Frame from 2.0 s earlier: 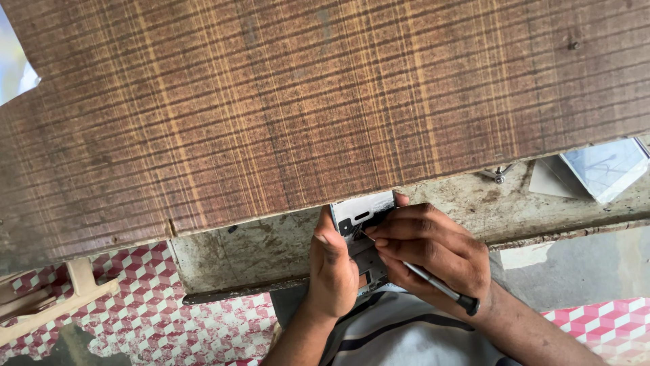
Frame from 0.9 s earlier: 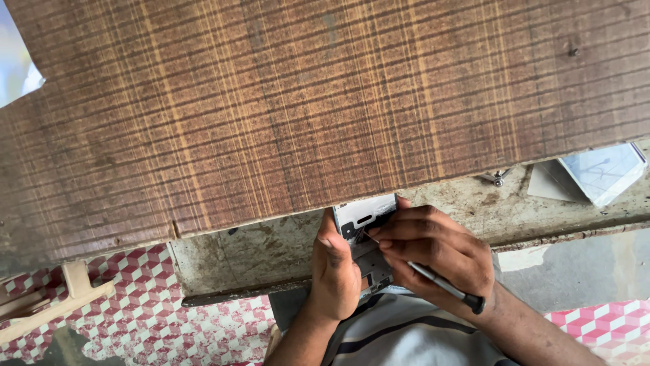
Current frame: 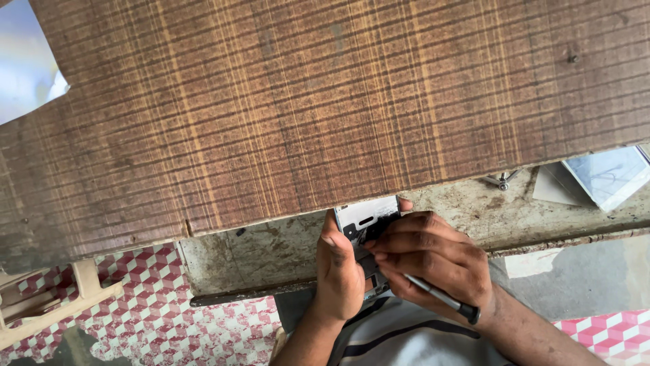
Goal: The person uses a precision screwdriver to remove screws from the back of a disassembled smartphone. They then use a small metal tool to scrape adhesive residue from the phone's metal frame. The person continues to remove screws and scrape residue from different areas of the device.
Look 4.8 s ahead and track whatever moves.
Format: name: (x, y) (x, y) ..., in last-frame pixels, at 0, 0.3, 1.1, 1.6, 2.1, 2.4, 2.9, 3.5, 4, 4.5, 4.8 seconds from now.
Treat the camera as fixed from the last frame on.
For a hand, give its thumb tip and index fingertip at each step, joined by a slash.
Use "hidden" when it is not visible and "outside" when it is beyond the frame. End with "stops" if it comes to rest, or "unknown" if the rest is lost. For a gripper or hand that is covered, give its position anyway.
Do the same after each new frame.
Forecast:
gray metal smartphone frame: (366, 247) (389, 250) (377, 259) (376, 261) (366, 265) (366, 264) (365, 267) (359, 269) stops
silver precision screwdriver with black cap: (418, 282) (445, 286) (431, 299) (429, 303) (421, 305) (418, 303) (416, 305) (413, 312) stops
left hand: (324, 236)/(373, 195) (348, 239)/(392, 199) (333, 253)/(382, 210) (335, 257)/(380, 212) (325, 261)/(371, 212) (322, 261)/(371, 215) (321, 263)/(370, 217) (318, 265)/(365, 217) (317, 263)/(365, 217) (317, 265)/(367, 223) (318, 267)/(365, 224)
right hand: (377, 263)/(384, 254) (397, 272)/(407, 261) (384, 278)/(393, 272) (384, 283)/(390, 277) (374, 288)/(380, 278) (371, 284)/(378, 278) (370, 287)/(377, 281) (368, 293)/(374, 290) stops

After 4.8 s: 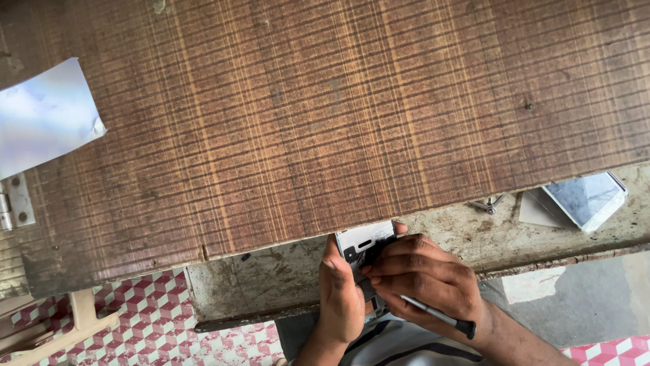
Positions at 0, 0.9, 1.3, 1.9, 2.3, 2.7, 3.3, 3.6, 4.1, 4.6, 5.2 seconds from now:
silver precision screwdriver with black cap: (416, 303) (422, 296) (424, 300) (428, 292) (428, 299) (427, 297) (427, 300) (426, 300) (425, 300) (457, 274) (462, 274)
left hand: (326, 259)/(370, 223) (329, 260)/(373, 219) (330, 262)/(375, 220) (334, 259)/(371, 221) (331, 263)/(371, 220) (332, 262)/(372, 224) (330, 261)/(370, 222) (331, 260)/(369, 223) (329, 253)/(360, 220) (322, 259)/(357, 225) (324, 253)/(350, 228)
right hand: (371, 288)/(378, 280) (376, 284)/(383, 276) (377, 283)/(388, 276) (382, 275)/(391, 271) (382, 280)/(390, 276) (384, 280)/(391, 278) (378, 284)/(389, 280) (380, 286)/(390, 283) (379, 289)/(389, 281) (416, 272)/(419, 262) (458, 299)/(421, 248)

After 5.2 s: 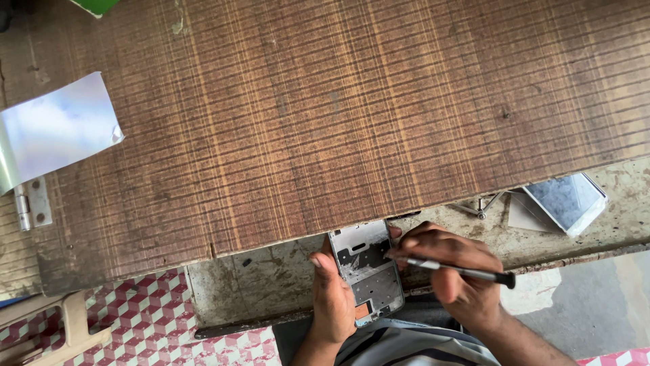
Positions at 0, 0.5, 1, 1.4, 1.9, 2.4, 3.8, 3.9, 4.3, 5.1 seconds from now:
gray metal smartphone frame: (367, 267) (365, 271) (358, 266) (358, 271) (358, 269) (350, 271) (332, 262) stops
silver precision screwdriver with black cap: (448, 267) (458, 272) (383, 305) (380, 312) (412, 304) (528, 271) (587, 292) (590, 297) (599, 314) outside
left hand: (319, 256)/(345, 233) (314, 259)/(375, 236) (305, 264)/(364, 230) (301, 270)/(368, 232) (299, 266)/(369, 232) (288, 254)/(361, 226) (272, 233)/(335, 215) (271, 235)/(334, 218) (272, 237)/(337, 221) (272, 243)/(335, 221)
right hand: (444, 290)/(410, 244) (477, 261)/(436, 237) (371, 312)/(347, 284) (381, 326)/(354, 293) (371, 306)/(376, 298) (520, 271)/(491, 245) (552, 256)/(585, 236) (515, 274)/(526, 252) (604, 286)/(572, 275) outside

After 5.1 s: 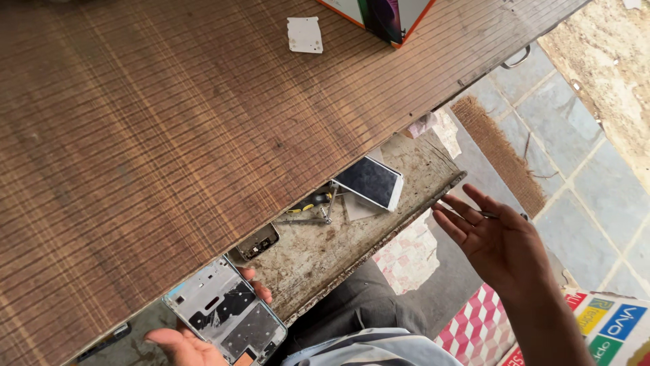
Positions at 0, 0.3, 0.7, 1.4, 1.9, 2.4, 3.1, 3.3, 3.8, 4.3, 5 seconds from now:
gray metal smartphone frame: (225, 314) (229, 315) (226, 319) (216, 324) (214, 325) (220, 347) outside outside (254, 360) (268, 322) (253, 302)
silver precision screwdriver with black cap: (490, 216) (487, 224) (409, 247) (441, 263) (359, 292) (332, 264) (349, 254) (352, 263) (317, 323) (317, 261) (320, 319)
left hand: (148, 331)/(219, 277) (155, 316)/(220, 264) (159, 320)/(219, 271) (152, 320)/(222, 275) (152, 319)/(222, 275) (157, 351)/(223, 294) outside/(224, 333) outside/(250, 327) outside/(236, 338) (231, 354)/(230, 365) (230, 334)/outside
right hand: (492, 200)/(463, 190) (499, 214)/(456, 201) (407, 249)/(381, 236) (400, 245)/(393, 232) (333, 318)/(317, 298) (312, 280)/(305, 274) (330, 263)/(323, 260) (339, 263)/(329, 263) (300, 363)/(283, 316) (293, 287)/(285, 267) (334, 317)/(304, 318)

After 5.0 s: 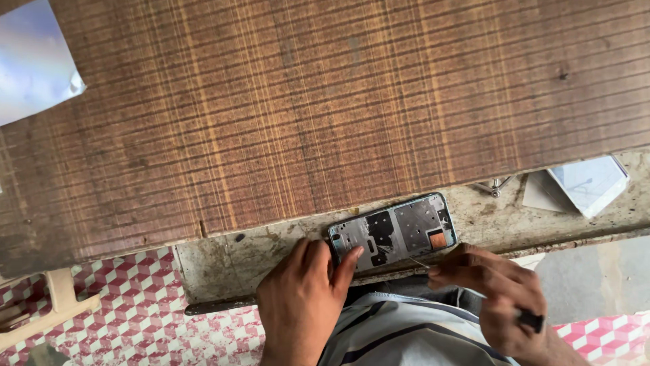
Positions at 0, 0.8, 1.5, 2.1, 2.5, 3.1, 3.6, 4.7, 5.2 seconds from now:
silver precision screwdriver with black cap: (475, 291) (439, 277) (446, 268) (450, 267) (447, 269) (447, 263) (444, 266) stops
left hand: (359, 251)/(322, 267) (381, 275)/(356, 230) (383, 273)/(360, 239) (385, 270)/(361, 238) (385, 271)/(362, 236) (386, 268)/(362, 233) (385, 267)/(362, 233) (384, 266)/(361, 230) (383, 264)/(360, 228)
right hand: (507, 302)/(446, 277) (417, 274)/(417, 262) (422, 265)/(422, 251) (425, 264)/(426, 254) (422, 262)/(423, 252) (425, 261)/(426, 247) (416, 262)/(416, 255) (416, 265)/(416, 252) (416, 258)/(415, 250)

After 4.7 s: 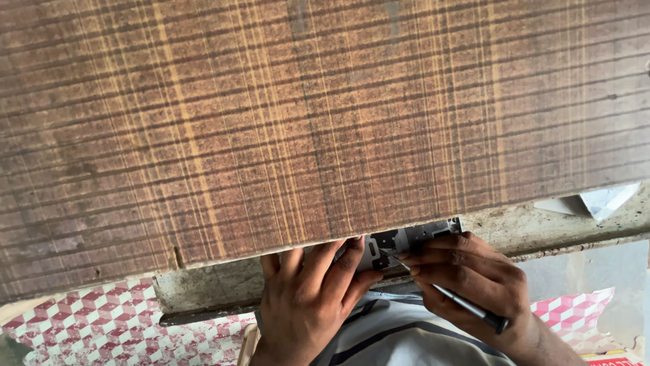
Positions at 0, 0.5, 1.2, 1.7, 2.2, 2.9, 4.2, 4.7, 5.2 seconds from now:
right hand: (417, 286)/(420, 274) (417, 279)/(419, 273) (417, 282)/(420, 270) (417, 281)/(419, 272) (417, 282)/(420, 269) (422, 275)/(424, 269) (420, 272)/(423, 276) (426, 275)/(428, 267) (420, 274)/(425, 272)

